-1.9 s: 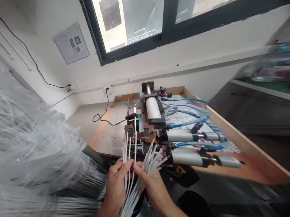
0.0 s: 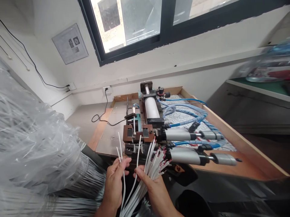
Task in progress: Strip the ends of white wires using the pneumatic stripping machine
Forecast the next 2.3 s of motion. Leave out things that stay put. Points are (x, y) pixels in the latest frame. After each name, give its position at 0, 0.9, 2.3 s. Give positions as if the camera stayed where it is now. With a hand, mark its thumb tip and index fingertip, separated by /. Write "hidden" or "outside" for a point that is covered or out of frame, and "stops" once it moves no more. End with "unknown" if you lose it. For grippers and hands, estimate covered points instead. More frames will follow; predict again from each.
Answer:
bundle of white wires with red tips: (141, 184) (142, 185) (140, 178)
right hand: (137, 168)/(136, 172) (138, 169)/(138, 174) (138, 157)/(138, 162)

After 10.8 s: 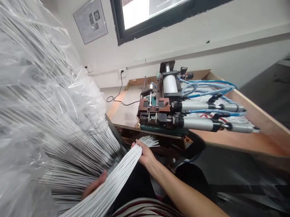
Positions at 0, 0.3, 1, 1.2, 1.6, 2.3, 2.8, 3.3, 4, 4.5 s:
thick bundle of white wires: (119, 176) (136, 178) (139, 131) (136, 130) (134, 123) (133, 121) (134, 124) stops
small bunch of stripped white wires: hidden hidden hidden hidden (147, 123) (152, 124) (157, 125) (161, 127) (164, 128) (156, 127)
right hand: (136, 139)/(132, 140) (129, 168)/(128, 165) (137, 148)/(131, 140) (146, 132)/(140, 129) (147, 121)/(144, 125) (151, 118)/(152, 125) (148, 119)/(146, 125) (150, 119)/(151, 127) (153, 121)/(151, 129) (146, 120)/(145, 127)

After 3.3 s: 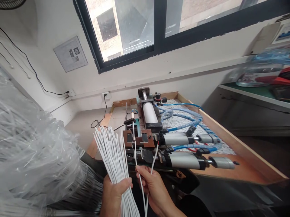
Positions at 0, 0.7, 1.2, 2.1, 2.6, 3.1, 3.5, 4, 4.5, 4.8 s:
small bunch of stripped white wires: (150, 176) (153, 178) (144, 179) (150, 180) (149, 178) (144, 177) (150, 179) (145, 179) (158, 185) (149, 182)
left hand: (130, 178)/(127, 176) (130, 182)/(128, 179) (132, 183)/(131, 179) (131, 181)/(129, 177) (129, 175)/(127, 170) (134, 177)/(131, 172) (130, 179)/(129, 174) (131, 179)/(129, 173) (127, 177)/(124, 176) (129, 178)/(126, 176)
right hand: (136, 164)/(139, 176) (139, 169)/(139, 179) (132, 169)/(132, 177) (135, 169)/(134, 176) (136, 164)/(135, 167) (132, 166)/(131, 173) (138, 167)/(135, 172) (131, 171)/(131, 180) (139, 180)/(138, 186) (135, 175)/(132, 177)

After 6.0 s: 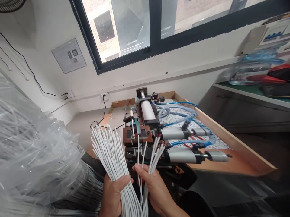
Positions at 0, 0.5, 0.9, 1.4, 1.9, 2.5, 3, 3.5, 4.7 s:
thick bundle of white wires: (117, 172) (116, 172) (116, 173) (117, 177) (119, 182) (117, 173) (119, 174) (115, 174) (117, 177)
small bunch of stripped white wires: hidden hidden hidden hidden hidden (140, 174) (140, 175) (151, 174) (148, 180)

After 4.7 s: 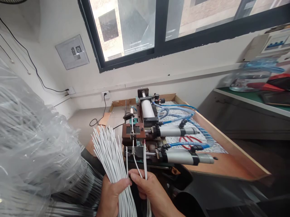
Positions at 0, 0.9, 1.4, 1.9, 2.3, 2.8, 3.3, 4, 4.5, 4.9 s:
small bunch of stripped white wires: (146, 178) (143, 172) (150, 175) (145, 176) (152, 181) (146, 178) (146, 175) stops
left hand: (131, 178)/(127, 174) (128, 175)/(125, 167) (129, 178)/(126, 172) (128, 180)/(127, 174) (125, 176)/(122, 174) (131, 182)/(129, 174) (126, 173)/(123, 170) (127, 173)/(124, 170) (129, 178)/(128, 172) (128, 177)/(125, 172)
right hand: (132, 173)/(131, 177) (134, 157)/(131, 160) (138, 164)/(138, 172) (132, 167)/(131, 174) (137, 175)/(138, 189) (132, 169)/(132, 178) (136, 159)/(137, 170) (135, 158)/(139, 166) (134, 164)/(133, 170) (136, 161)/(136, 168)

